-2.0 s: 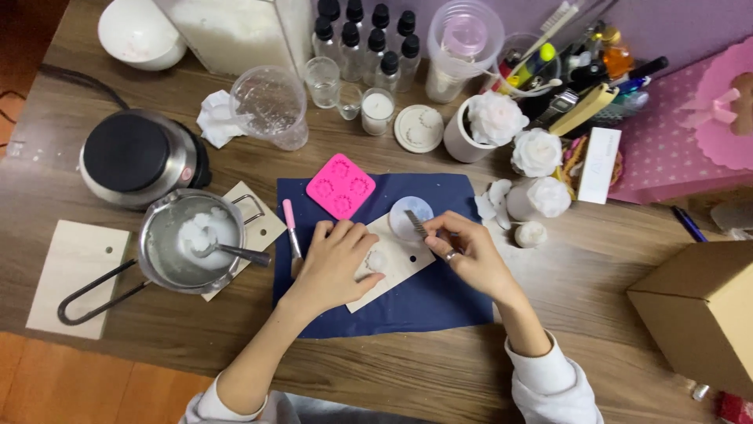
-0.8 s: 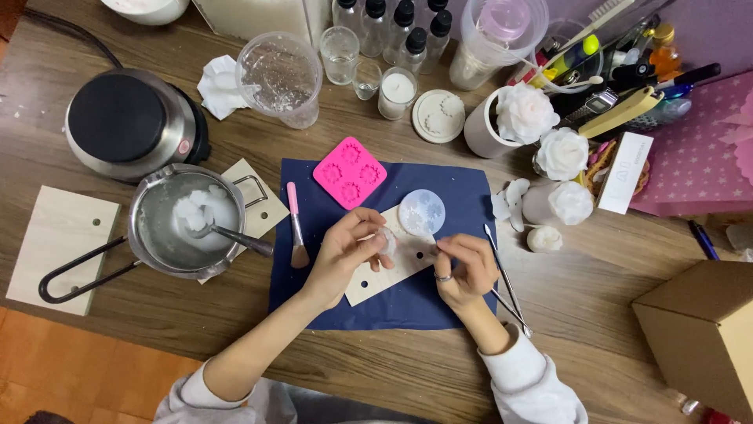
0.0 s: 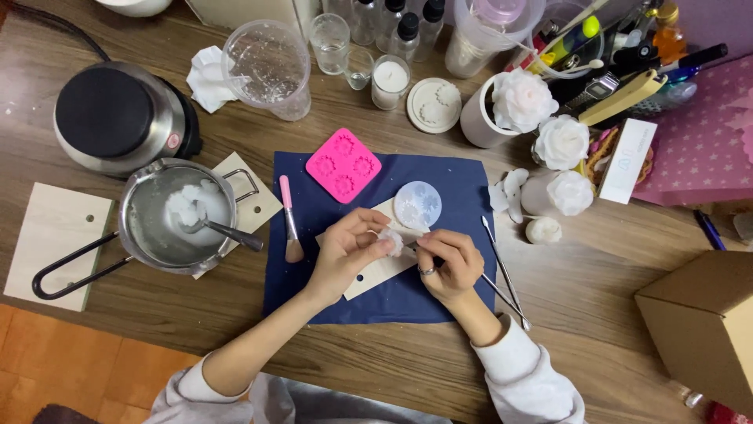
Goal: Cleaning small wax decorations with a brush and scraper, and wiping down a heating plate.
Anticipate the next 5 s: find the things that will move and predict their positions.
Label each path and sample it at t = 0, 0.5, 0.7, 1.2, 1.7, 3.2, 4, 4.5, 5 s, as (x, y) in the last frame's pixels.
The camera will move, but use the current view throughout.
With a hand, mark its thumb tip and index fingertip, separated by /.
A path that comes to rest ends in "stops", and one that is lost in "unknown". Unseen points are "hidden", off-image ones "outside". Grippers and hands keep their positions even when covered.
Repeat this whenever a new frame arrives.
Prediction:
small white wax flower: (391, 241) (392, 247) (392, 249) (392, 249) (398, 255) (400, 262) (405, 268) stops
left hand: (393, 245)/(387, 227) (394, 249)/(394, 236) (394, 250)/(394, 238) (394, 250)/(396, 238) (399, 255)/(400, 244) (399, 260)/(400, 250) (403, 265)/(405, 257) (407, 269)/(409, 261) (408, 269)/(410, 259)
right hand: (423, 236)/(417, 238) (420, 238)/(415, 241) (420, 240)/(415, 242) (418, 242)/(414, 243) (420, 246)/(414, 247) (417, 247)/(411, 251) (414, 255)/(413, 254) (410, 275)/(414, 256) (417, 255)/(414, 259)

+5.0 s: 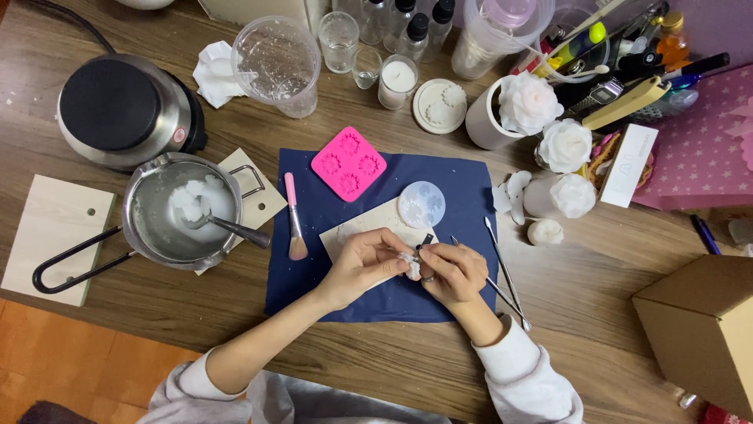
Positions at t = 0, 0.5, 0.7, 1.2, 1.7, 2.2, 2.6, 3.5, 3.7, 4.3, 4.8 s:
small white wax flower: (411, 267) (411, 267) (411, 267) (411, 268) (402, 254) (404, 258) (403, 257) (409, 265) (409, 265) (409, 263) (407, 259)

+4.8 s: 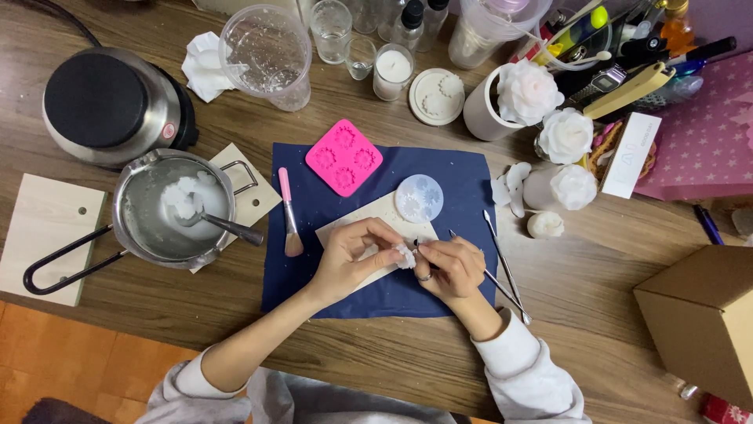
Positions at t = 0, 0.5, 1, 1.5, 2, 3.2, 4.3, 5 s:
small white wax flower: (405, 256) (393, 248) (396, 246) (397, 253) (397, 254) (405, 264) (388, 244) (395, 249)
left hand: (403, 254)/(403, 241) (388, 243)/(391, 236) (397, 247)/(397, 231) (400, 253)/(402, 241) (400, 255)/(401, 244) (407, 263)/(406, 254) (389, 243)/(388, 232) (399, 251)/(399, 238)

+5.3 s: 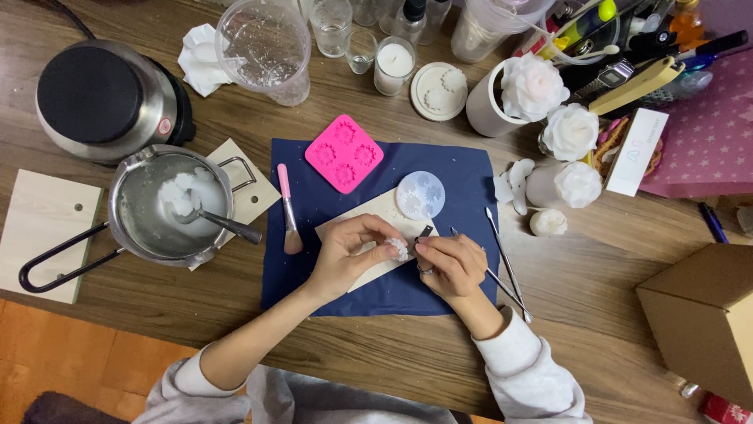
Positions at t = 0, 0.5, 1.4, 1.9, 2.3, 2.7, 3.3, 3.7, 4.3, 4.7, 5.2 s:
small white wax flower: (398, 249) (401, 254) (407, 263) (407, 264) (408, 263) (407, 261) (406, 258) (405, 258) (393, 243) (392, 242) (397, 247)
flat metal scraper blade: (424, 236) (421, 235) (417, 237) (418, 237) (418, 237) (418, 237) (418, 237) (418, 236) (418, 241) (436, 250) (425, 233)
right hand: (421, 239)/(415, 246) (422, 240)/(414, 249) (414, 249)/(417, 250) (412, 249)/(417, 250) (410, 252)/(418, 248) (411, 246)/(419, 247) (412, 243)/(420, 246) (413, 242)/(419, 247) (423, 243)/(417, 240) (422, 236)/(429, 229) (423, 239)/(416, 245)

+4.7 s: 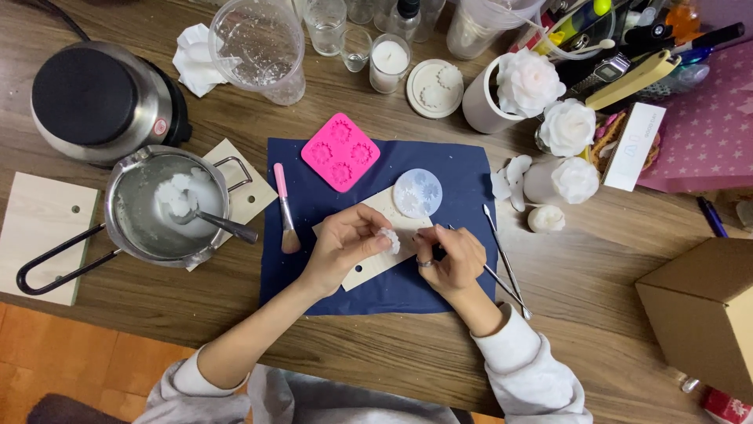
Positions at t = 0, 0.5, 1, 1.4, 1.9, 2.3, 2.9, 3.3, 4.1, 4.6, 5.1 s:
small white wax flower: (389, 240) (394, 245) (396, 246) (397, 248) (400, 252) (402, 255) (399, 257) (399, 261) (393, 248) (386, 241) (386, 243)
flat metal scraper blade: (433, 247) (422, 231) (423, 231) (420, 231) (419, 231) (418, 233) (417, 236) (414, 240) (421, 233) (412, 238) (410, 239)
left hand: (390, 239)/(391, 228) (398, 245)/(400, 233) (397, 246)/(403, 234) (398, 247)/(404, 238) (400, 251)/(405, 239) (402, 253)/(406, 240) (400, 253)/(403, 243) (402, 262)/(403, 252) (398, 248)/(404, 238) (390, 241)/(397, 231) (389, 241)/(396, 229)
right hand: (419, 234)/(426, 227) (420, 236)/(413, 243) (420, 238)/(412, 246) (421, 238)/(410, 246) (418, 239)/(411, 246) (418, 239)/(412, 245) (416, 239)/(414, 241) (418, 242)/(412, 241) (417, 242)/(410, 247) (419, 237)/(407, 240) (418, 236)/(409, 239)

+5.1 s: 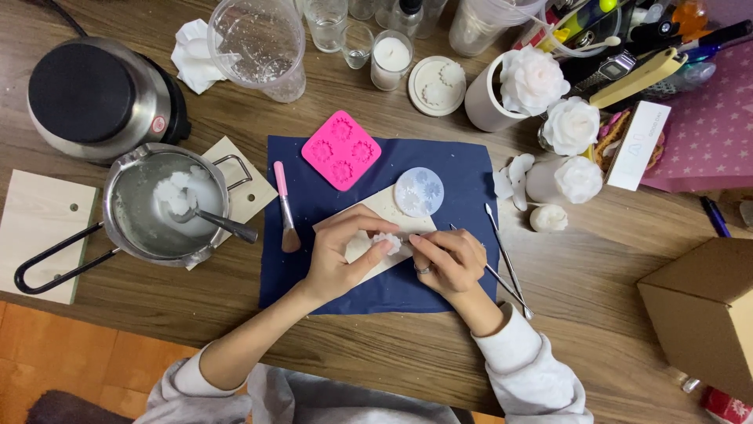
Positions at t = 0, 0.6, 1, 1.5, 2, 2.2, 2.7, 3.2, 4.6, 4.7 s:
flat metal scraper blade: (412, 238) (408, 239) (409, 239) (422, 236) stops
left hand: (391, 240)/(398, 228) (382, 234)/(387, 230) (383, 235)/(390, 230) (386, 234)/(396, 223) (395, 242)/(401, 229) (395, 242)/(400, 230) (396, 245)/(403, 234) (398, 246)/(405, 236) (393, 240)/(396, 215) (392, 238)/(391, 215)

